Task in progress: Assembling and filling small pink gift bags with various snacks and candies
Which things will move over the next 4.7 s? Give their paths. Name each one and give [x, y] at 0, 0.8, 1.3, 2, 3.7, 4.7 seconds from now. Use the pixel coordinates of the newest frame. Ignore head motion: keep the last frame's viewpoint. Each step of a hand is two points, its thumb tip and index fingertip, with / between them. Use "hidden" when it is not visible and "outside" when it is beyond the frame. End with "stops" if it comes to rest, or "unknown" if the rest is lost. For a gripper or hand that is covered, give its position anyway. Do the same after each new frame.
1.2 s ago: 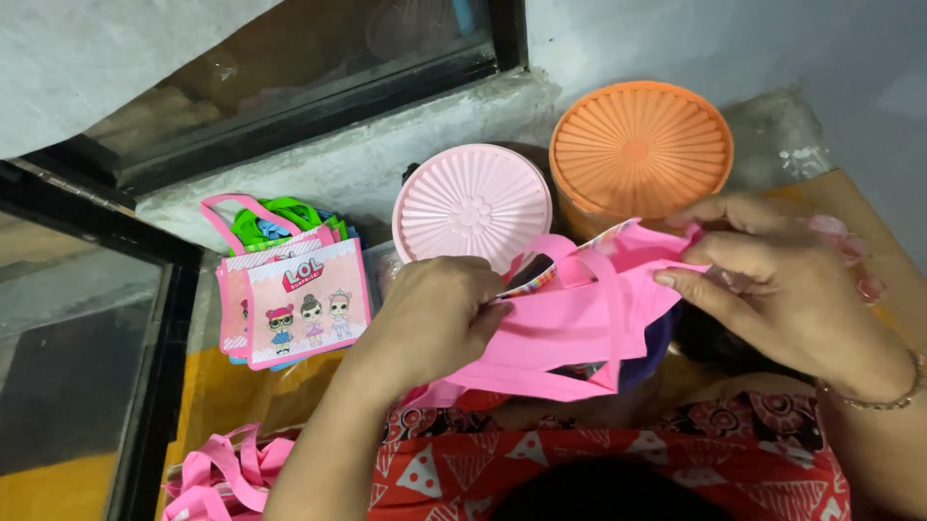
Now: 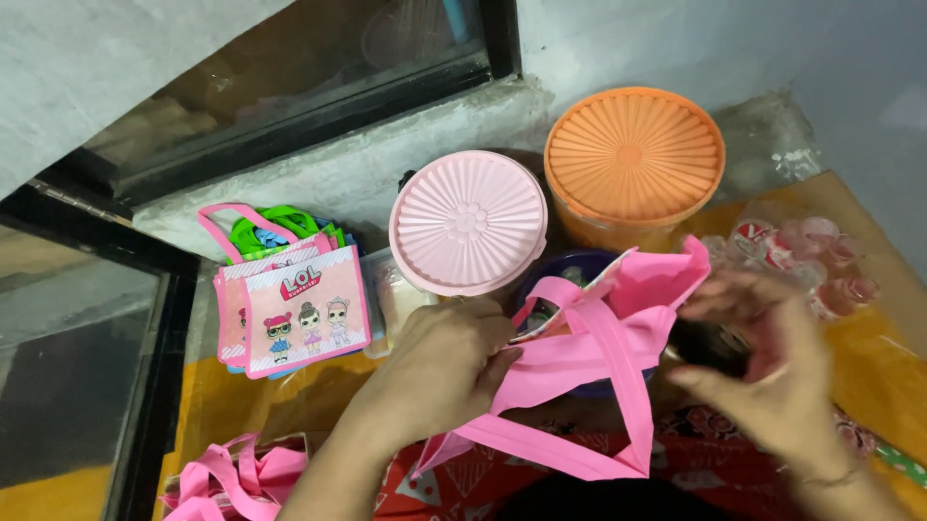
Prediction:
pink fabric gift bag: [572, 347] [572, 362] [589, 390] [626, 380] [648, 375] [624, 379]
left hand: [510, 351]/[497, 360] [519, 354]/[509, 361] [523, 378]/[510, 389] [570, 371]/[542, 373] [535, 380]/[497, 328] [550, 349]/[535, 364]
right hand: [675, 376]/[719, 277] [631, 373]/[626, 340] [651, 358]/[646, 347] [706, 322]/[711, 304] [812, 291]/[808, 275] [700, 308]/[704, 304]

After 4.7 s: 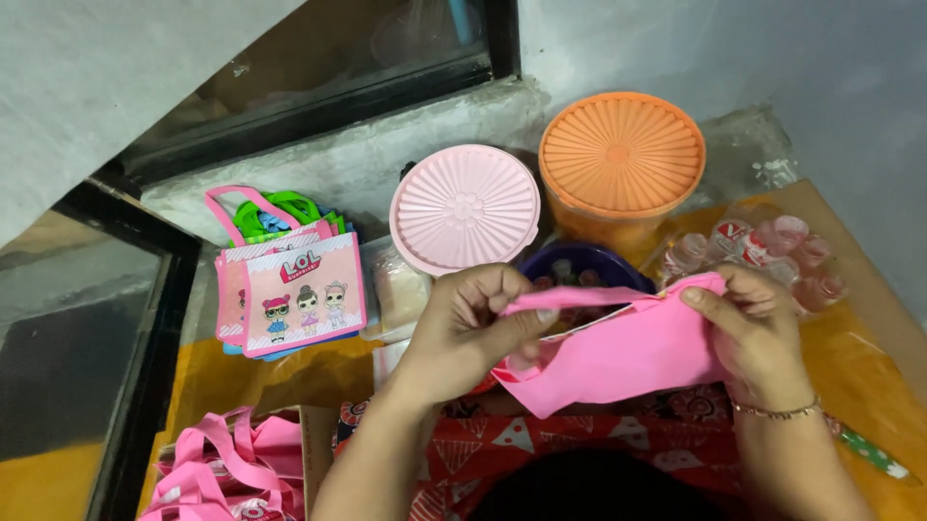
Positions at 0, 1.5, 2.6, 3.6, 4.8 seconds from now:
pink fabric gift bag: [616, 352] [489, 302] [639, 381] [609, 425] [583, 440]
brown feather duster with green handle: [847, 434] [847, 434] [689, 308] [770, 291] [752, 369]
left hand: [548, 311]/[534, 326] [377, 208]/[382, 208] [658, 174]/[622, 169] [520, 344]/[515, 337] [465, 242]/[500, 199]
right hand: [688, 293]/[692, 289] [756, 377]/[753, 373] [686, 390]/[684, 390] [763, 326]/[757, 296] [767, 384]/[743, 343]

